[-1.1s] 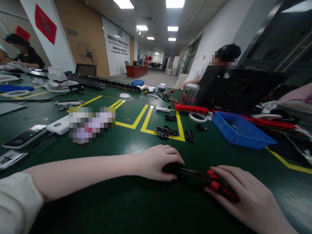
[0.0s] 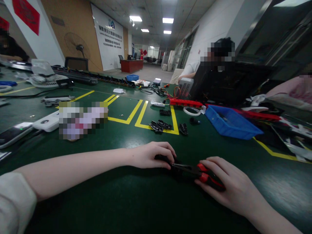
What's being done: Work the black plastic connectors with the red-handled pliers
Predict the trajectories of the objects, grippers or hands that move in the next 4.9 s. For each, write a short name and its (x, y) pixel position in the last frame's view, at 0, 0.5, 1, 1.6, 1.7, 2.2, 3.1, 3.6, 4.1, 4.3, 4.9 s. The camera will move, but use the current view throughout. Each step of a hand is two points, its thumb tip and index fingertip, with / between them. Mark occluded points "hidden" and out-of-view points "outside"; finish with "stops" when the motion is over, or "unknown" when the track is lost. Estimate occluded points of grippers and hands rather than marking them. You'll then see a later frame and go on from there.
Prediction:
red-handled pliers: (200, 173) (202, 180) (202, 180) (202, 178) (201, 177) (200, 170) (202, 173) (201, 173) (200, 173) (202, 174) (203, 171)
black plastic connector: (166, 161) (167, 172) (166, 174) (165, 168) (165, 166) (166, 161) (166, 161) stops
left hand: (169, 169)/(172, 167) (171, 184)/(174, 179) (170, 196)/(171, 180) (173, 185)/(173, 173) (173, 182)/(172, 172) (169, 168)/(170, 167) (171, 169)/(171, 168) (169, 172)/(169, 166) (169, 171)/(172, 165) (169, 170)/(171, 166) (169, 171)/(169, 166)
right hand: (200, 179)/(199, 164) (201, 184)/(199, 170) (200, 186)/(199, 170) (200, 184)/(200, 169) (200, 183)/(200, 169) (199, 176)/(200, 160) (202, 179)/(201, 167) (202, 180)/(201, 168) (201, 180)/(201, 168) (203, 180)/(203, 168) (202, 177)/(204, 164)

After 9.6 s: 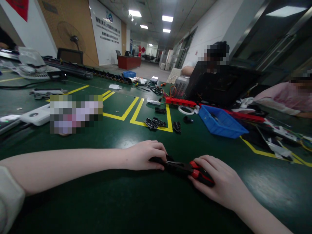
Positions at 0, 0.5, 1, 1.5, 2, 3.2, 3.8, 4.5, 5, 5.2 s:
right hand: (194, 175)/(193, 163) (197, 173)/(196, 160) (194, 174)/(193, 161) (194, 175)/(193, 163) (193, 174)/(192, 163) (197, 174)/(197, 162) (197, 170)/(197, 156) (196, 171)/(196, 158) (194, 173)/(194, 160) (194, 173)/(194, 160)

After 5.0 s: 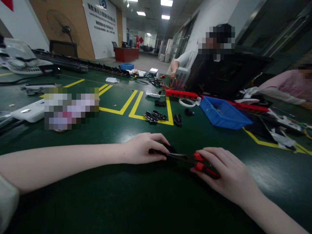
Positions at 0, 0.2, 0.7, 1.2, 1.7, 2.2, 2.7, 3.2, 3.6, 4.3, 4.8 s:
right hand: (196, 166)/(196, 153) (196, 166)/(196, 153) (193, 167)/(193, 154) (192, 166)/(192, 154) (195, 166)/(195, 156) (195, 167)/(195, 155) (195, 164)/(197, 150) (198, 165)/(196, 151) (199, 165)/(199, 151) (195, 167)/(194, 155) (192, 169)/(191, 157)

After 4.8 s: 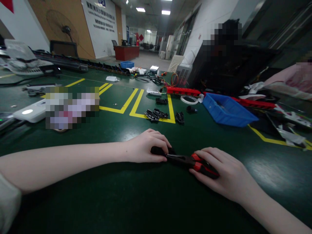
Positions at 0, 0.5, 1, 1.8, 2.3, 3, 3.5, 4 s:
red-handled pliers: (194, 162) (194, 161) (195, 162) (198, 162) (195, 163) (199, 163) stops
left hand: (166, 161)/(167, 157) (168, 155)/(168, 156) (168, 155)/(168, 156) (165, 161)/(169, 157) (164, 161)/(168, 158) (164, 162)/(169, 158) stops
right hand: (195, 168)/(194, 156) (195, 167)/(196, 152) (195, 166)/(197, 153) (197, 166)/(198, 153) (195, 168)/(196, 156) (200, 167)/(199, 155) (202, 163)/(201, 149) (200, 162)/(200, 150)

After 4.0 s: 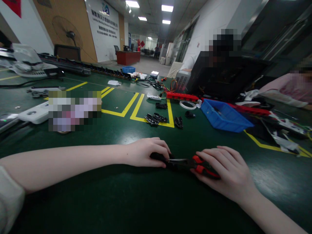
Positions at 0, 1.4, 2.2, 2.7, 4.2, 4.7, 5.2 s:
black plastic connector: (161, 157) (163, 157) (163, 161) stops
right hand: (198, 165)/(197, 154) (201, 167)/(198, 156) (207, 164)/(197, 151) (192, 170)/(195, 156) (195, 168)/(197, 160) (196, 170)/(197, 160) (194, 170)/(196, 163)

